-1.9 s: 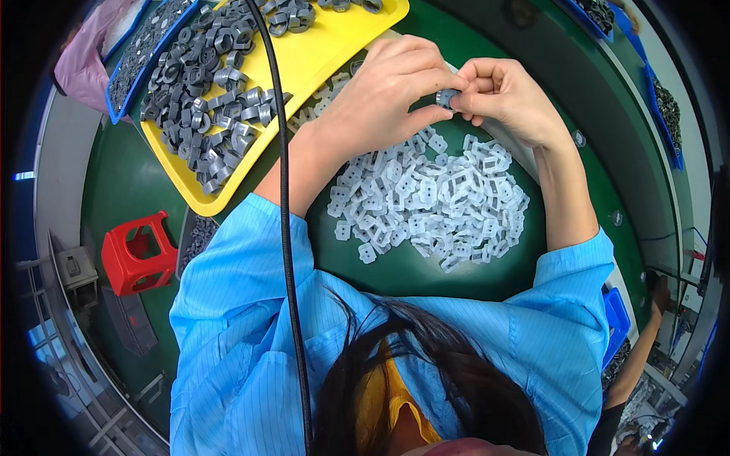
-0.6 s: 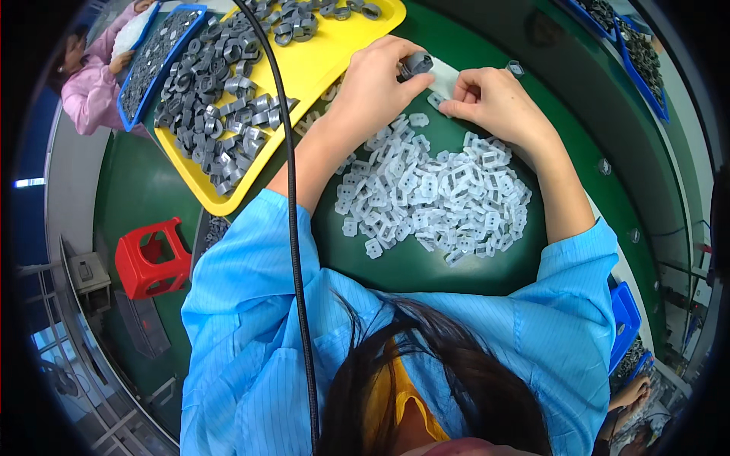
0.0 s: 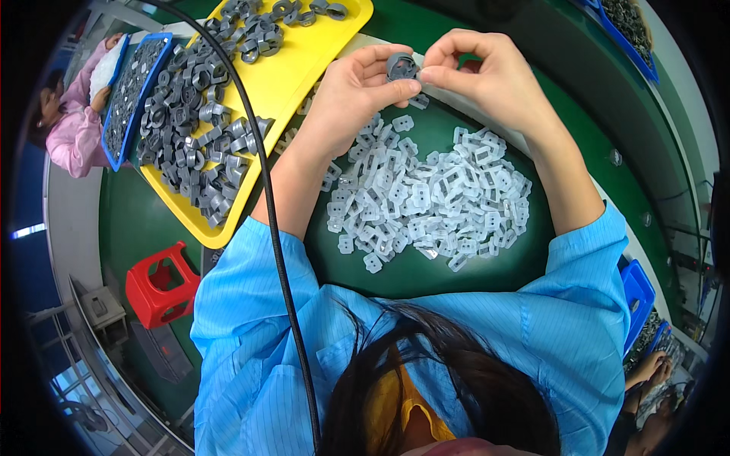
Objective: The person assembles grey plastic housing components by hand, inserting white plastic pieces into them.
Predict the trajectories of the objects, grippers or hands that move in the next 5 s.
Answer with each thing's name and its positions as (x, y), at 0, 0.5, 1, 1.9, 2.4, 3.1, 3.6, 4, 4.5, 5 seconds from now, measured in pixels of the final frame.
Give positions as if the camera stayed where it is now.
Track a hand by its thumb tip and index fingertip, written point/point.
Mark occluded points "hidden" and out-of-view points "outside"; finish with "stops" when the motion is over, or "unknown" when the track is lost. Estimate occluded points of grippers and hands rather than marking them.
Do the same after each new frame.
grey plastic housing: (401, 67) (405, 63) (413, 87) (424, 50) (574, 130) stops
grey plastic housing: hidden hidden hidden (370, 77) (379, 66) (394, 70) (413, 102) (467, 39) (512, 71) (570, 128)
grey plastic housing: hidden hidden hidden hidden hidden hidden hidden hidden (322, 34) (391, 56)
left hand: (417, 88)/(415, 57) (427, 93)/(423, 61) (427, 107)/(410, 44) (415, 82)/(406, 53) (397, 83)/(398, 52) (416, 88)/(407, 59) (419, 112)/(441, 83) (378, 29)/(385, 4) (330, 40)/(316, 29) (409, 66)/(393, 46)
right hand: (426, 82)/(431, 77) (413, 71)/(418, 65) (430, 84)/(424, 65) (439, 53)/(437, 40) (431, 105)/(422, 90) (418, 64)/(424, 54) (438, 104)/(432, 93) (471, 40)/(462, 30) (434, 71)/(428, 61) (427, 106)/(422, 95)

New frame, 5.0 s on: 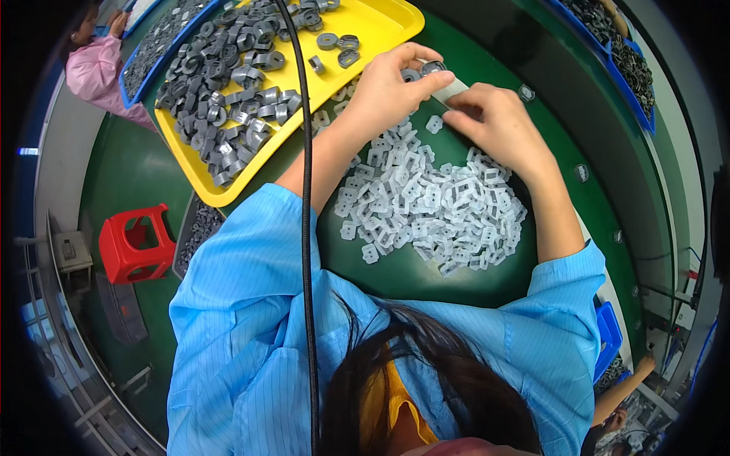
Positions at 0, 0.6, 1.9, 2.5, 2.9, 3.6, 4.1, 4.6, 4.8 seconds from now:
grey plastic housing: (433, 70) (429, 59) (462, 90) (460, 94) (456, 85) (584, 185) stops
grey plastic housing: (411, 75) hidden (436, 93) (433, 90) (443, 69) (426, 76) (435, 86) (441, 88) (447, 90)
white plastic insert: (435, 124) (422, 128) hidden (456, 97) hidden hidden hidden hidden hidden
white plastic insert: hidden hidden hidden hidden hidden (433, 155) (431, 154) (449, 81) (451, 88)
left hand: (445, 82)/(435, 62) (420, 65)/(426, 49) (448, 103)/(459, 80) (450, 94)/(454, 83) (428, 53)/(446, 61) (439, 97)/(442, 67) (435, 103)/(441, 74) (448, 104)/(445, 76) (451, 108)/(450, 79)
right hand: (451, 123)/(449, 111) (433, 128)/(445, 125) (461, 90)/(454, 85) (465, 99)/(457, 90) (462, 90)/(459, 71) (434, 167)/(451, 154) (430, 167)/(446, 151) (448, 96)/(458, 89) (456, 92)/(464, 81)

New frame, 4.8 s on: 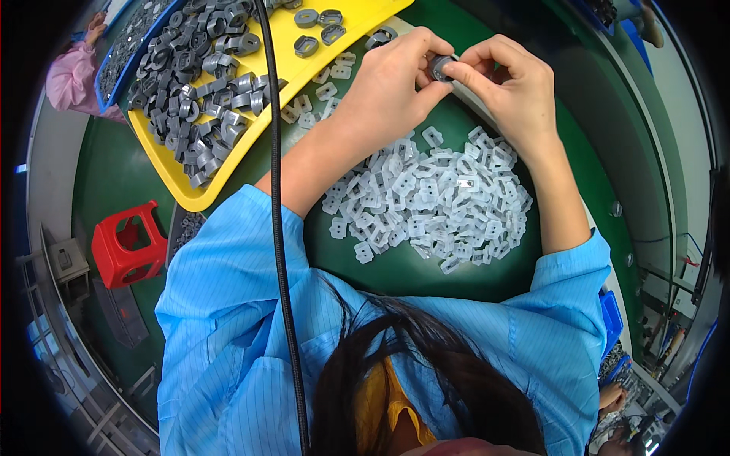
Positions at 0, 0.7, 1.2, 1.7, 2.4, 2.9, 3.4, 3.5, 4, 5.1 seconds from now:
grey plastic housing: (443, 67) (451, 89) (496, 54) (613, 186) stops
grey plastic housing: (333, 34) (333, 34) (329, 33) (326, 32) (444, 53) (445, 59) (460, 74) (460, 79) (507, 51) hidden
grey plastic housing: hidden hidden hidden hidden (411, 64) (419, 73) (421, 73) (417, 74) (432, 72) (452, 60)
white plastic insert: (446, 65) (450, 90) hidden hidden hidden hidden hidden hidden hidden hidden
white plastic insert: (432, 137) (432, 137) (432, 137) (432, 137) (452, 51) (449, 58) (457, 74) (458, 78) hidden hidden
left hand: (446, 87)/(445, 55) (446, 104)/(466, 75) (345, 23)/(369, 5) (318, 26)/(323, 16) (447, 71)/(443, 40) (450, 75)/(444, 43) (456, 91)/(459, 63) (452, 97)/(462, 66) (428, 76)/(442, 58) (440, 60)/(448, 45)
right hand: (452, 69)/(460, 57) (458, 91)/(452, 78) (497, 54)/(494, 48) (456, 116)/(445, 105) (462, 53)/(462, 54) (453, 59)/(454, 61) (466, 76)/(460, 69) (466, 83)/(462, 76) (501, 55)/(510, 47) (467, 52)/(469, 53)

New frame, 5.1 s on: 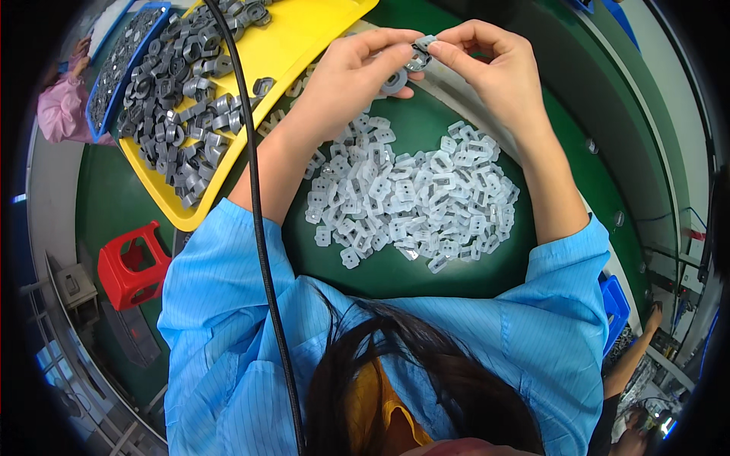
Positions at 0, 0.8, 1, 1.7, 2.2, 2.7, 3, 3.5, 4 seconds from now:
grey plastic housing: (417, 58) (425, 68) (424, 55) (459, 39) (586, 152) stops
grey plastic housing: (394, 81) (404, 76) (401, 51) (385, 32) (374, 26) (382, 57) (389, 55) (401, 52) (409, 62)
white plastic insert: (424, 44) (428, 66) (431, 54) hidden hidden hidden hidden hidden hidden
white plastic insert: hidden hidden hidden (378, 90) (375, 91) (417, 42) (414, 42) (439, 31) hidden
left hand: (410, 59)/(419, 42) (420, 83)/(431, 41) (416, 60)/(405, 29) (372, 15)/(390, 13) (350, 13)/(375, 9) (418, 55)/(416, 58) (413, 48)/(420, 55) (421, 72)/(419, 43) (419, 74)/(410, 45)
right hand: (436, 48)/(439, 48) (434, 64)/(433, 58) (437, 58)/(436, 52) (463, 43)/(468, 29) (390, 100)/(379, 86) (428, 48)/(422, 46) (428, 53)/(430, 46) (444, 40)/(440, 39) (417, 69)/(421, 65)

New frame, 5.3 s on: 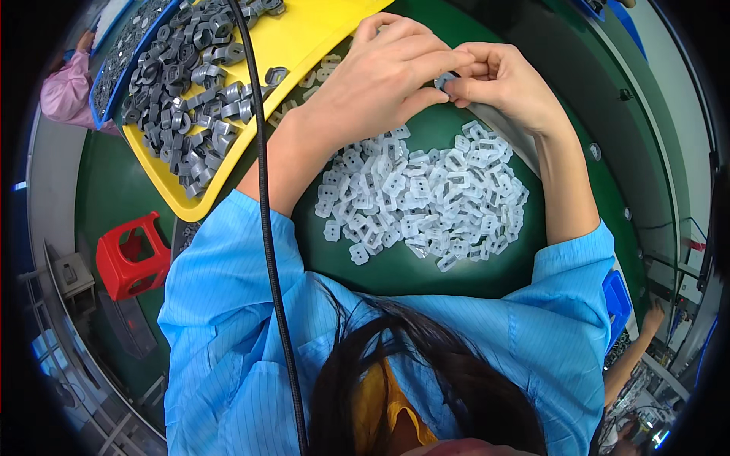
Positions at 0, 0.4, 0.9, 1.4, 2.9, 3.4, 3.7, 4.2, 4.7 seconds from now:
grey plastic housing: (446, 82) (447, 71) (446, 65) (484, 50) (557, 85) stops
grey plastic housing: hidden hidden hidden hidden (415, 44) (416, 45) (420, 47) (435, 61) (443, 83)
grey plastic housing: hidden hidden hidden hidden (398, 64) (389, 57) (390, 58) (411, 72) (407, 84)
white plastic insert: (445, 81) (443, 72) (446, 66) hidden hidden hidden hidden hidden hidden
white plastic insert: hidden hidden hidden hidden (440, 95) (431, 88) (448, 61) (445, 73) (442, 83)
left hand: (435, 96)/(461, 67) (436, 87)/(470, 49) (442, 81)/(465, 44) (393, 49)/(393, 21) (413, 38)/(418, 31) (424, 65)/(414, 34) (425, 67)/(420, 32) (441, 77)/(443, 43) (435, 101)/(457, 72)
right hand: (448, 88)/(439, 78) (462, 71)/(443, 49) (457, 64)/(449, 44) (483, 51)/(480, 38) (453, 83)/(463, 78) (444, 87)/(444, 75) (448, 67)/(451, 67) (442, 59)/(441, 52) (449, 90)/(444, 81)

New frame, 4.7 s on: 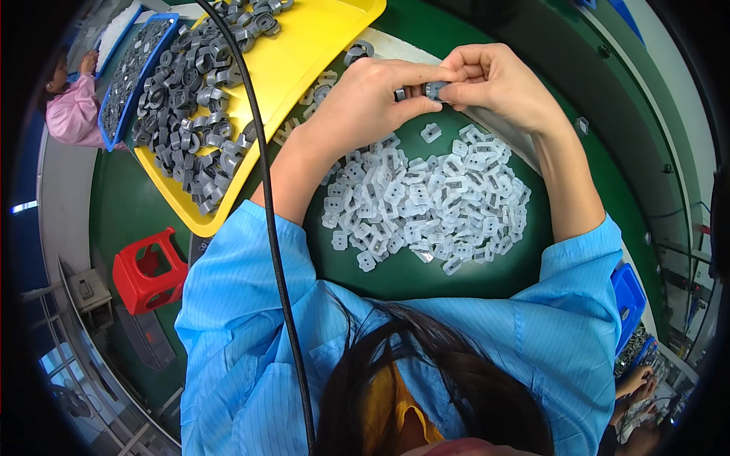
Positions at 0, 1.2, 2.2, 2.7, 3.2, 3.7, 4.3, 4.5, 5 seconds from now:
grey plastic housing: (436, 90) hidden hidden (607, 190) stops
grey plastic housing: (401, 93) (403, 80) (417, 56) (427, 64) (435, 82) (489, 31) hidden hidden hidden
grey plastic housing: hidden hidden (393, 114) (393, 114) (393, 114) (393, 114) (402, 91) (414, 77) (382, 99)
white plastic insert: (431, 132) (430, 99) (433, 50) (433, 66) (432, 82) hidden hidden hidden hidden
left hand: (430, 108)/(449, 77) (411, 81)/(393, 74) (428, 80)/(415, 48) (430, 82)/(427, 49) (431, 99)/(440, 69) (392, 109)/(410, 78) (418, 99)/(417, 74) (435, 86)/(416, 67) (377, 14)/(400, 48)
right hand: (442, 96)/(437, 87) (439, 92)/(439, 98) (443, 48)/(439, 53) (433, 60)/(434, 54) (438, 89)/(435, 80) (496, 35)/(501, 31) (478, 81)/(463, 70) (471, 56)/(450, 50) (479, 91)/(475, 82)

